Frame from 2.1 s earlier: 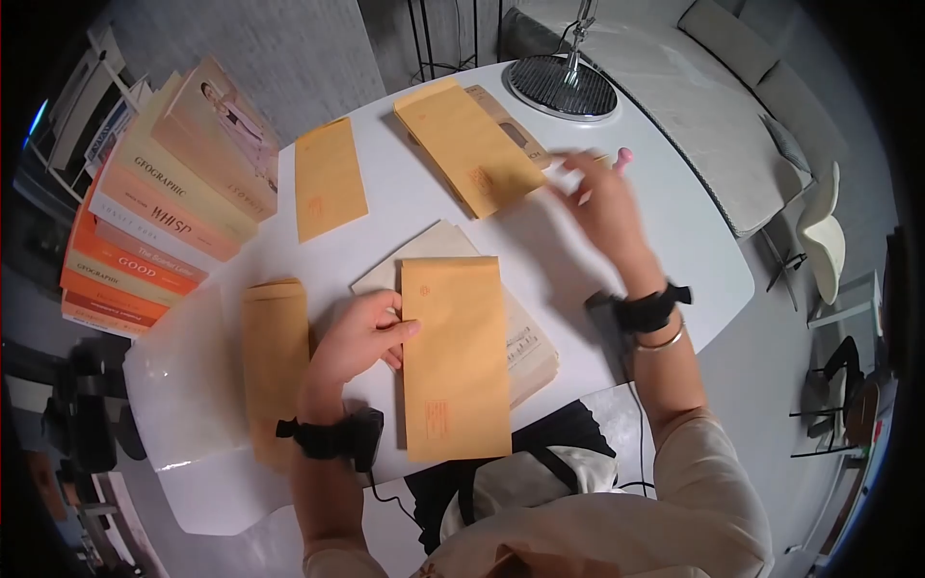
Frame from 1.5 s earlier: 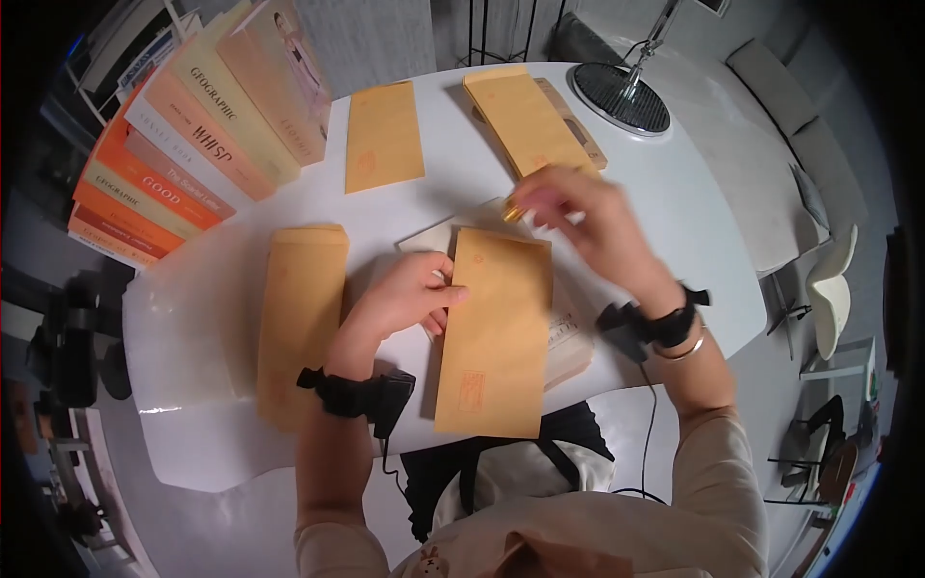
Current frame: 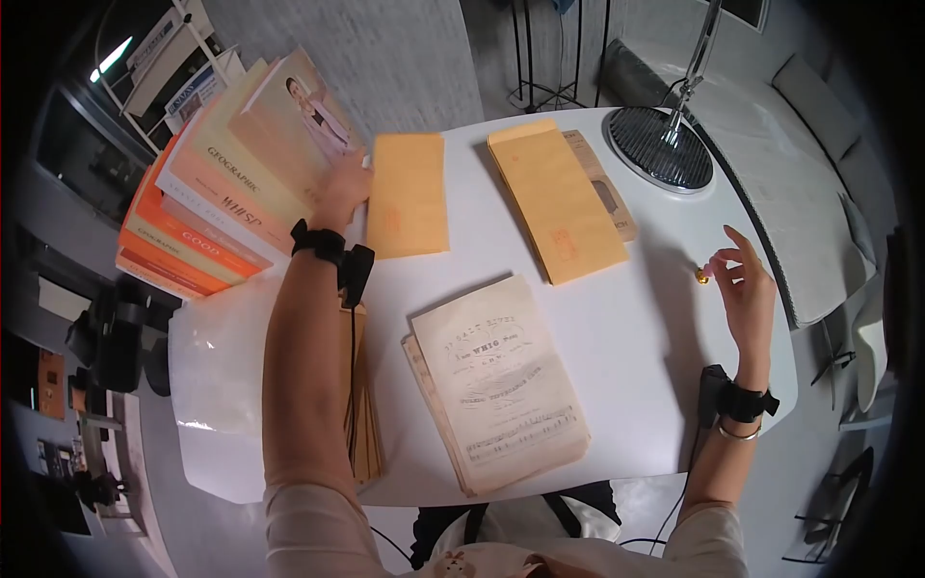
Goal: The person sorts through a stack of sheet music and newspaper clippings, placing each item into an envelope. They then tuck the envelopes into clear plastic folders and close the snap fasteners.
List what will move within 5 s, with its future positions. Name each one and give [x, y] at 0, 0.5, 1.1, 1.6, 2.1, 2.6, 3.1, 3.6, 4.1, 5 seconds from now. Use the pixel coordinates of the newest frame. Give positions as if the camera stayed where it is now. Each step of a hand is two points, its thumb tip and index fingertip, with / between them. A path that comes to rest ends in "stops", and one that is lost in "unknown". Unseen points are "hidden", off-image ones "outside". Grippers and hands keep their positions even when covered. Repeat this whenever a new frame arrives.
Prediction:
sheet music bundle with white title page: [500, 380] [500, 380] [500, 363] [502, 354] [512, 340] [496, 346] [480, 354] [474, 379] [502, 324] [511, 300]
manila envelope: [357, 397] [357, 397] [357, 397] [357, 397] [357, 397] [357, 397] [357, 397] [357, 397] [347, 371] [356, 368]
left hand: [371, 163]/[364, 150] [430, 341]/[416, 295] [402, 326]/[400, 305] [426, 354]/[431, 344] [434, 356]/[447, 345] [452, 363]/[462, 336] [436, 359]/[445, 336] [425, 363]/[425, 338] [370, 395]/[324, 327] [396, 397]/[349, 318]
right hand: [718, 264]/[726, 230] [596, 325]/[606, 329] [532, 324]/[525, 305] [539, 313]/[530, 302] [551, 290]/[543, 277] [532, 308]/[539, 264] [521, 337]/[509, 315] [505, 369]/[496, 343] [532, 333]/[525, 321] [552, 320]/[542, 301]

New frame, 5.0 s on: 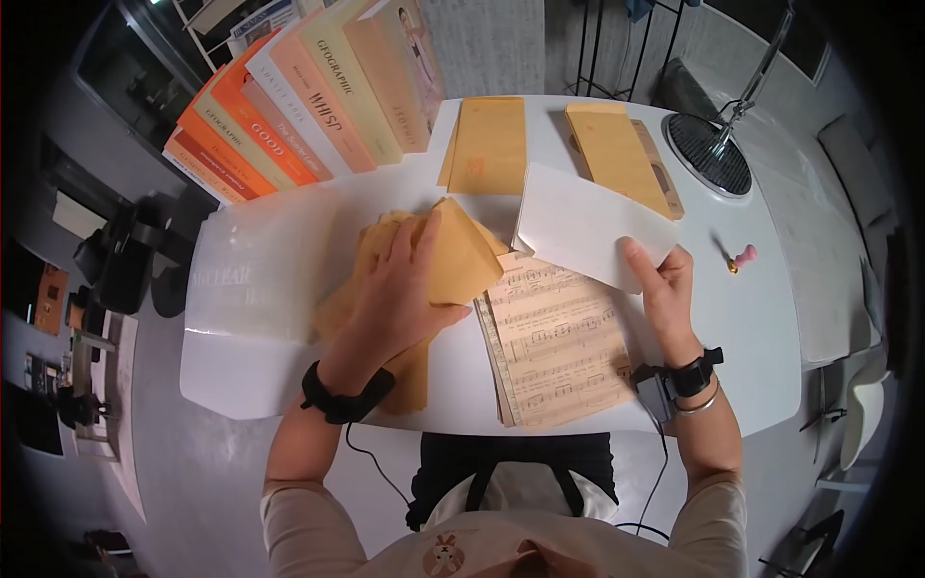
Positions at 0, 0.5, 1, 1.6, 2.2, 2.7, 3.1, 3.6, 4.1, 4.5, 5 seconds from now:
pink-handled brass seal stamp: [741, 259] [741, 259] [741, 259] [741, 259] [741, 259] [741, 259] [741, 259] [741, 259] [741, 259] [741, 259] [614, 230]
sheet music bundle with white title page: [590, 228] [594, 235] [579, 272] [581, 276] [576, 279] hidden hidden hidden hidden hidden hidden
manila envelope: [412, 282] [430, 287] [430, 294] [453, 293] [469, 295] [515, 328] [526, 336] [527, 355] [537, 324] [533, 334] [523, 334]
left hand: [459, 307]/[435, 216] [482, 316]/[482, 223] [487, 329]/[489, 236] [518, 337]/[522, 241] [528, 341]/[528, 235] [578, 347]/[596, 254] [535, 267]/[540, 241] [555, 281]/[561, 272] [520, 301]/[525, 289] [516, 306]/[505, 299] [517, 306]/[501, 299]
right hand: [627, 247]/[617, 233] [633, 247]/[626, 232] [618, 258]/[612, 240] [614, 254]/[611, 234] [605, 261]/[598, 242] [584, 302]/[573, 293] [601, 257]/[579, 256] [560, 293]/[570, 302] [597, 273]/[600, 292] [728, 222]/[748, 204] [617, 238]/[613, 224]

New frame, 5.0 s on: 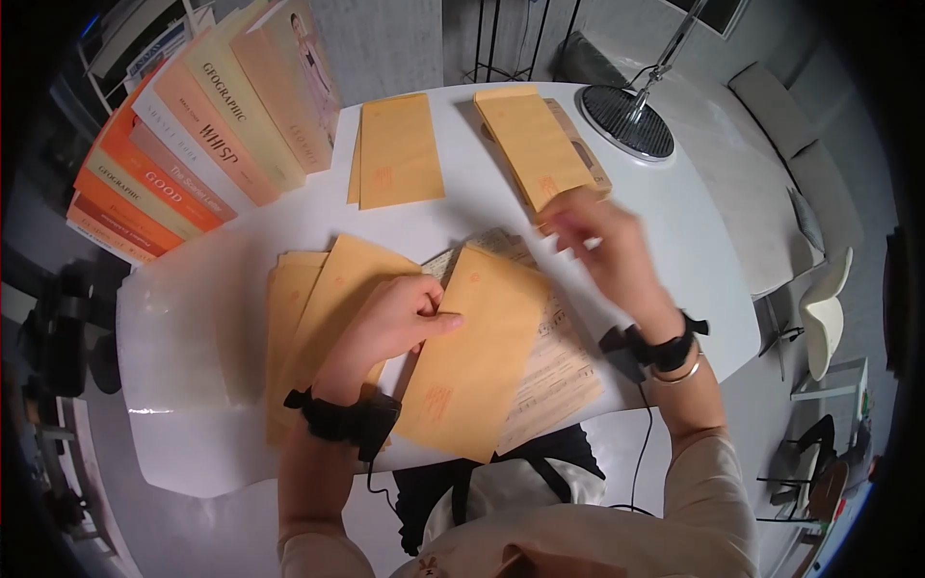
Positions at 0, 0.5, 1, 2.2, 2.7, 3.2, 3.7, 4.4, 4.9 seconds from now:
pink-handled brass seal stamp: [554, 224] [669, 218] [672, 229] stops
manila envelope: [473, 351] [469, 333] [402, 137] [393, 153] stops
cream sheet music bundle: [552, 368] [552, 368] [552, 368] [491, 344] [495, 336] [492, 320] [485, 310] [518, 271] [536, 277]
left hand: [458, 320]/[439, 315] [443, 307]/[446, 279] [358, 123]/[354, 109] [396, 305]/[401, 271] [400, 288]/[418, 271] [412, 291]/[412, 278] [383, 267]/[385, 263] [400, 273]/[393, 259] [402, 291]/[392, 294]
right hand: [557, 231]/[551, 218] [667, 214]/[656, 193] [666, 225]/[671, 192] [518, 278]/[528, 279] [524, 266]/[532, 261] [529, 248]/[533, 238] [532, 245]/[532, 247] [576, 200]/[564, 204] [572, 208]/[560, 207]

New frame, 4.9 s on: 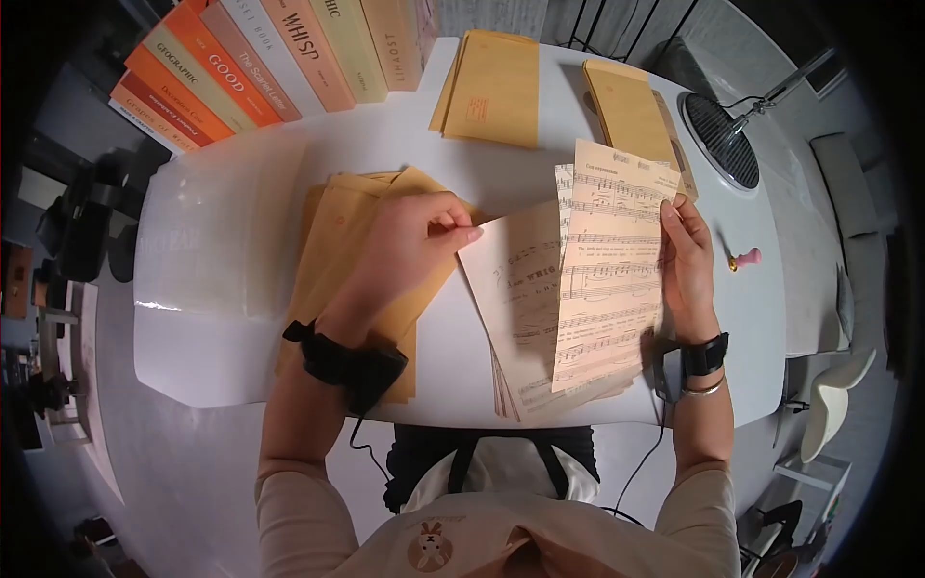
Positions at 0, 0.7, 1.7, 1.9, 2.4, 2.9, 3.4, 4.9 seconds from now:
cream sheet music bundle: [614, 263] [606, 267] [566, 298] [563, 299] [567, 295] [556, 292] [570, 244] [560, 236]
left hand: [474, 235]/[461, 236] [470, 225]/[471, 216] [489, 225]/[499, 219] [480, 222]/[490, 209] [494, 233]/[501, 216] [495, 226]/[496, 196] [517, 251]/[525, 244] [515, 239]/[522, 218]
right hand: [669, 205]/[656, 200] [666, 204]/[653, 201] [627, 221]/[624, 205] [622, 228]/[616, 212] [635, 214]/[621, 210] [607, 226]/[600, 207] [627, 226]/[614, 199] [613, 230]/[604, 199]

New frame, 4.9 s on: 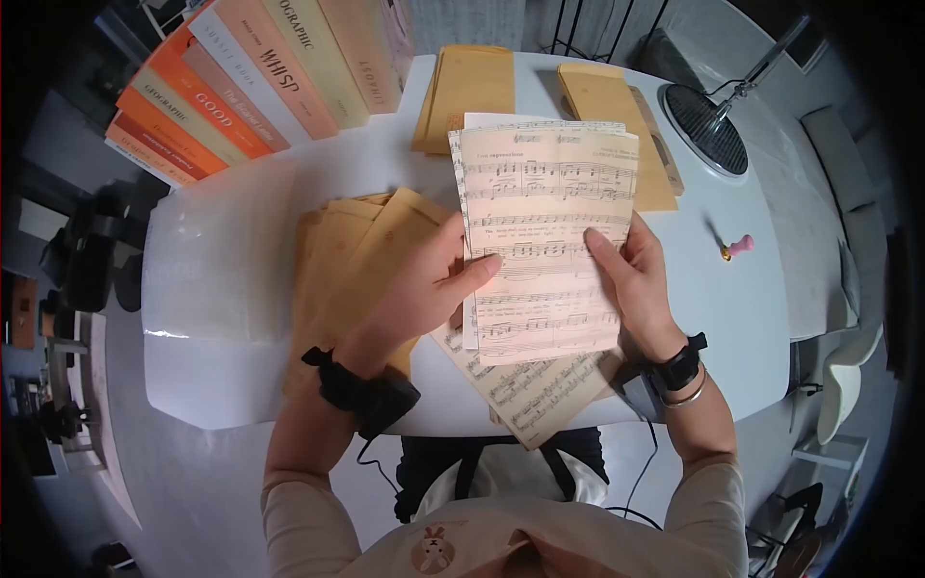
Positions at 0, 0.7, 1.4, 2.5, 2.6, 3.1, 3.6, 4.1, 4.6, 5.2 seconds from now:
cream sheet music bundle: [546, 243] [547, 318] [553, 249] [644, 167] [648, 169] [613, 230] hidden hidden hidden hidden
manila envelope: [384, 270] [384, 270] [366, 285] [449, 228] [461, 217] [487, 227] [522, 249] [522, 278] [509, 336] [543, 299]
left hand: [493, 252]/[501, 230] [503, 276]/[518, 265] [410, 331]/[398, 218] [466, 275]/[476, 149] [480, 267]/[495, 145] [505, 286]/[541, 180] [536, 312]/[555, 192] [511, 241]/[491, 167] [516, 229]/[519, 242] [509, 264]/[497, 279]
right hand: [591, 234]/[582, 203] [573, 278]/[557, 206] [595, 256]/[585, 237] [685, 208]/[674, 190] [686, 205]/[674, 189] [639, 228]/[634, 204] [605, 253]/[595, 223] [603, 249]/[598, 205] [570, 285]/[560, 257] [619, 228]/[612, 238]

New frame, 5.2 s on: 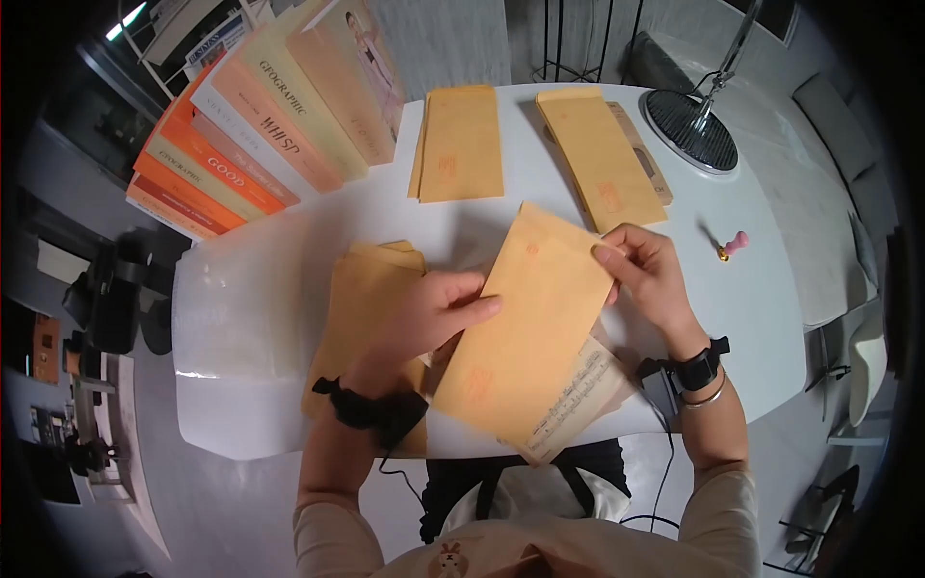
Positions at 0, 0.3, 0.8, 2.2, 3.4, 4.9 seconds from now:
manila envelope: [526, 327] [480, 207] [504, 151] [464, 131] [467, 148] [467, 148]
yellowed sheet music with dense notation: [571, 397] [571, 397] [571, 397] [571, 397] [539, 361] [508, 375]
left hand: [496, 297]/[488, 312] [421, 199]/[431, 209] [451, 144]/[459, 158] [423, 132]/[419, 122] [476, 303]/[471, 299] [472, 306]/[478, 300]
right hand: [597, 250]/[593, 260] [626, 218]/[606, 217] [641, 221]/[640, 205] [740, 245]/[738, 221] [562, 323]/[565, 309] [561, 329]/[556, 308]

